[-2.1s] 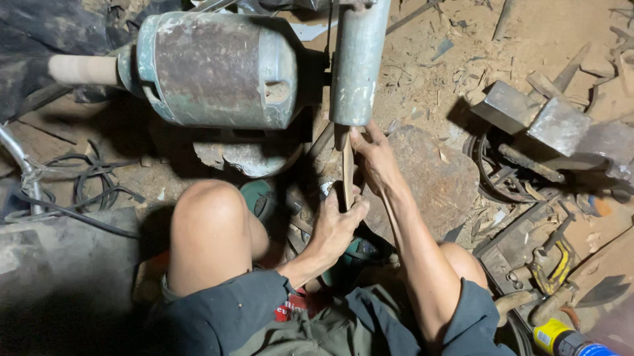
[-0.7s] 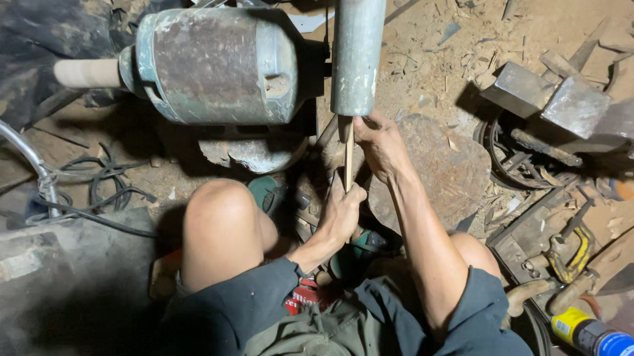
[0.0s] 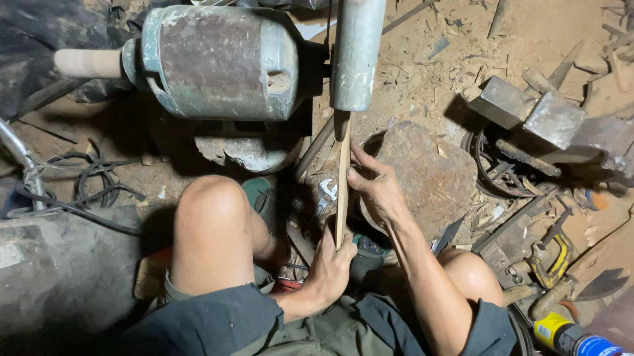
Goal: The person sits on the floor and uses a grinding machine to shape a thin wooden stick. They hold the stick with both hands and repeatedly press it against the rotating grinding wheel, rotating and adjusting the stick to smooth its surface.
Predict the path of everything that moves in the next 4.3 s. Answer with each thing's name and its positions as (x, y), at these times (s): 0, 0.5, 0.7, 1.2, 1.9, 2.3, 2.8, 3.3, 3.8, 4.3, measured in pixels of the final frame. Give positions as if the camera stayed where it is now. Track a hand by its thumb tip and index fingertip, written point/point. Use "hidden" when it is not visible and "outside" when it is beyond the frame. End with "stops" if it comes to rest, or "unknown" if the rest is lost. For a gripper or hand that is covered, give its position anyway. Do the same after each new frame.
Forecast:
thin flat wooden stick: (344, 178) (347, 165) (349, 160) (351, 142) (342, 184) (355, 226) (339, 230) (345, 215) (347, 201) (342, 225)
left hand: (349, 236)/(349, 233) (356, 208)/(355, 209) (359, 201)/(357, 198) (363, 180)/(360, 183) (349, 245)/(346, 242) (359, 228)/(345, 200) (343, 238)/(351, 229) (347, 211)/(354, 215) (349, 193)/(357, 193) (341, 223)/(352, 229)
right hand: (344, 176)/(351, 144) (349, 150)/(355, 120) (353, 139)/(356, 115) (358, 125)/(354, 109) (349, 174)/(356, 146) (364, 187)/(372, 145) (342, 186)/(348, 148) (348, 160)/(356, 125) (351, 144)/(357, 118) (342, 174)/(351, 136)

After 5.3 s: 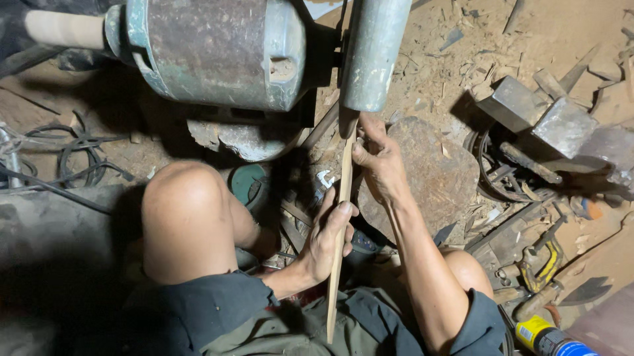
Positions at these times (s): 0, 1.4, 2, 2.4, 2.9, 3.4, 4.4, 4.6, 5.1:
thin flat wooden stick: (344, 206) (347, 193) (335, 224) (339, 238) (336, 231) (340, 217) (341, 211) (343, 197) (350, 172)
left hand: (344, 207)/(354, 208) (348, 180)/(349, 173) (335, 222)/(344, 222) (339, 252)/(350, 250) (349, 261)/(346, 244) (352, 236)/(350, 224) (353, 229)/(352, 213) (358, 203)/(358, 197) (367, 165)/(361, 167)
right hand: (348, 152)/(359, 114) (351, 128)/(352, 114) (338, 169)/(352, 129) (346, 187)/(361, 141) (342, 173)/(354, 136) (345, 153)/(353, 119) (347, 152)/(356, 115) (352, 128)/(354, 105) (355, 113)/(351, 88)

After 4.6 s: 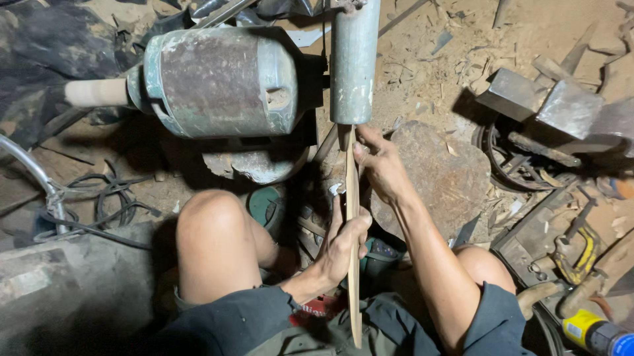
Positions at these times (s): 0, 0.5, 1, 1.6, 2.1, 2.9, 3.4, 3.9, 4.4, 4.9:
thin flat wooden stick: (353, 213) (357, 189) (357, 185) (352, 207) (354, 233) (353, 187) (353, 199) (348, 220) (360, 243) (350, 242)
left hand: (365, 217)/(367, 211) (370, 181)/(366, 182) (370, 174)/(369, 176) (364, 206)/(365, 204) (368, 251)/(363, 241) (367, 180)/(364, 180) (365, 196)/(365, 195) (360, 228)/(359, 222) (384, 264)/(343, 227) (364, 266)/(360, 250)
right hand: (353, 148)/(354, 125) (356, 133)/(349, 110) (354, 121)/(352, 100) (350, 141)/(348, 127) (359, 176)/(363, 144) (354, 133)/(352, 103) (352, 139)/(352, 125) (345, 164)/(349, 136) (368, 179)/(371, 150) (348, 181)/(349, 153)

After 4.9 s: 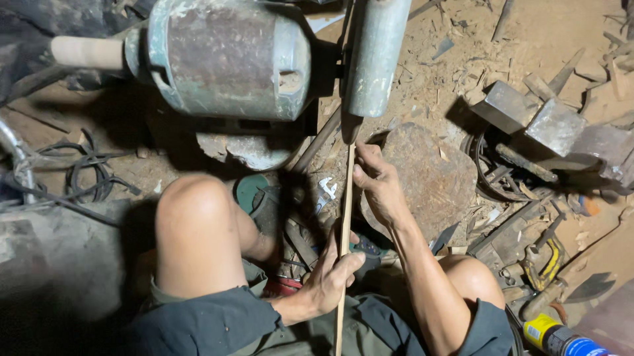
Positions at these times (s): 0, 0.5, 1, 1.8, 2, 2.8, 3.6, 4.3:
thin flat wooden stick: (346, 232) (348, 221) (349, 214) (348, 218) (350, 212) (354, 193) (354, 200) (357, 188)
left hand: (359, 257)/(355, 241) (363, 244)/(360, 229) (363, 231)/(360, 219) (361, 237)/(360, 223) (364, 228)/(362, 216) (372, 186)/(370, 182) (364, 232)/(362, 220) (369, 211)/(366, 195)
right hand: (349, 170)/(350, 142) (352, 160)/(354, 131) (349, 148)/(352, 124) (350, 153)/(357, 122) (351, 143)/(354, 120) (360, 120)/(354, 113) (358, 150)/(359, 124) (360, 136)/(359, 125)

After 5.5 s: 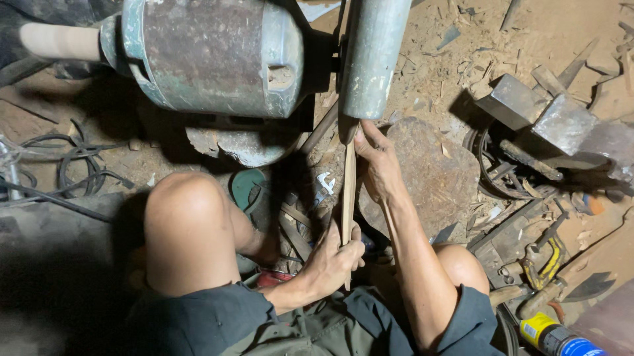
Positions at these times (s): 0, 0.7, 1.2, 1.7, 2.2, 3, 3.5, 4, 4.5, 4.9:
thin flat wooden stick: (348, 193) (350, 173) (350, 174) (350, 168) (348, 174) (346, 189) (351, 168) (358, 159) (373, 179) (355, 171)
left hand: (360, 242)/(358, 236) (361, 207)/(345, 194) (359, 209)/(356, 204) (363, 197)/(359, 192) (357, 206)/(353, 199) (353, 250)/(353, 237) (361, 219)/(357, 200) (372, 198)/(363, 190) (404, 234)/(382, 185) (365, 229)/(355, 212)
right hand: (355, 135)/(356, 117) (353, 127)/(352, 120) (353, 137)/(354, 113) (356, 129)/(355, 120) (352, 138)/(351, 122) (347, 154)/(352, 126) (357, 127)/(354, 120) (363, 123)/(357, 112) (377, 127)/(360, 128) (360, 146)/(359, 123)

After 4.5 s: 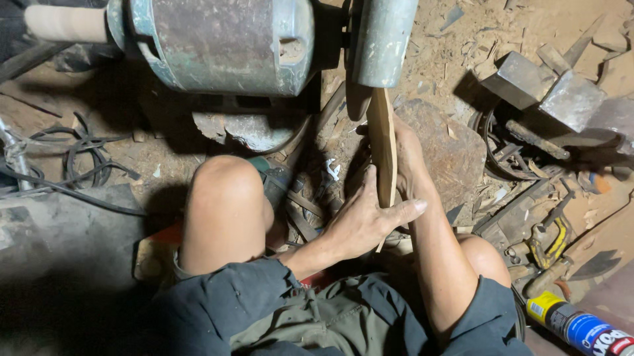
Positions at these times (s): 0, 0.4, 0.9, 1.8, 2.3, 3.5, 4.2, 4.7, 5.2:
thin flat wooden stick: (383, 158) (364, 152) (358, 141) (356, 133) (357, 153) (359, 119) (362, 132) (357, 152) (359, 159)
left hand: (420, 208)/(394, 163) (376, 209)/(364, 195) (369, 186)/(366, 189) (372, 162)/(350, 156) (375, 202)/(368, 203) (381, 153)/(374, 137) (385, 180)/(375, 161) (379, 211)/(368, 185) (377, 212)/(368, 192)
right hand: (386, 107)/(369, 109) (370, 125)/(366, 104) (362, 106)/(355, 97) (362, 108)/(358, 103) (361, 116)/(366, 98) (370, 73)/(360, 83) (363, 100)/(358, 94) (360, 115)/(359, 94) (362, 120)/(363, 96)

